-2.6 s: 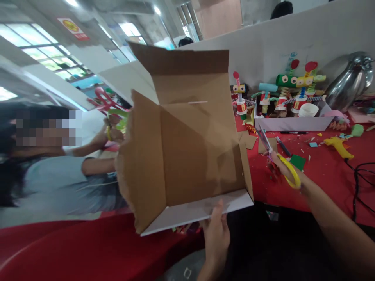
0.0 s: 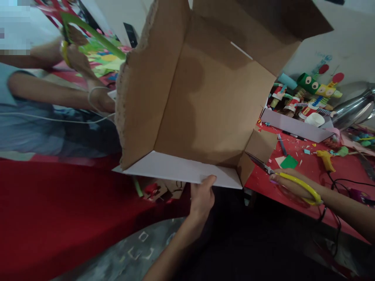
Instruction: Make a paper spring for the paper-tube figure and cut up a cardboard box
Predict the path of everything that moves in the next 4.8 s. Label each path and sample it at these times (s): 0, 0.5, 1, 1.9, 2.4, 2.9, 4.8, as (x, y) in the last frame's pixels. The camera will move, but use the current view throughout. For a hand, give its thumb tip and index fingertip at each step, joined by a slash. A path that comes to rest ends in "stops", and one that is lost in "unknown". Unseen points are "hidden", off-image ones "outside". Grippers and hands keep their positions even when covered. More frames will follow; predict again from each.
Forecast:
brown and white cardboard box: hidden hidden (262, 104) (284, 90) (292, 87) (293, 83) (270, 65)
large scissors with yellow and red handles: (281, 176) (329, 151) (315, 145) (312, 141) (311, 137) (312, 135) (279, 184)
right hand: (268, 176)/(280, 185) (323, 155)/(317, 144) (327, 137)/(305, 138) (319, 134)/(300, 134) (317, 133)/(297, 129) (313, 134)/(299, 127) (267, 195)/(257, 184)

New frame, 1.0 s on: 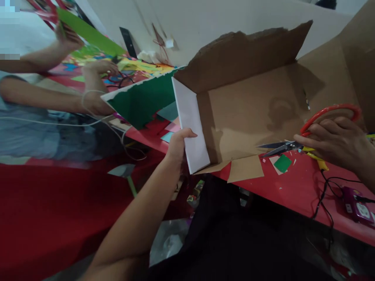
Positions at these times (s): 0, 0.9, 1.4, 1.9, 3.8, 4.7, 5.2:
brown and white cardboard box: (252, 105) (273, 91) (281, 88) (281, 84) (258, 67) (262, 69) (263, 70)
large scissors with yellow and red handles: (305, 144) (302, 140) (301, 136) (302, 135) (269, 184) (261, 178) (266, 181)
left hand: (199, 134)/(201, 126) (219, 118)/(224, 109) (227, 111)/(232, 102) (233, 107)/(235, 101) (242, 130)/(234, 128) unknown
right hand: (315, 136)/(295, 138) (308, 133)/(290, 133) (307, 132)/(288, 129) (304, 134)/(290, 127) (255, 194)/(248, 184) (247, 172)/(252, 182) (255, 175)/(256, 183)

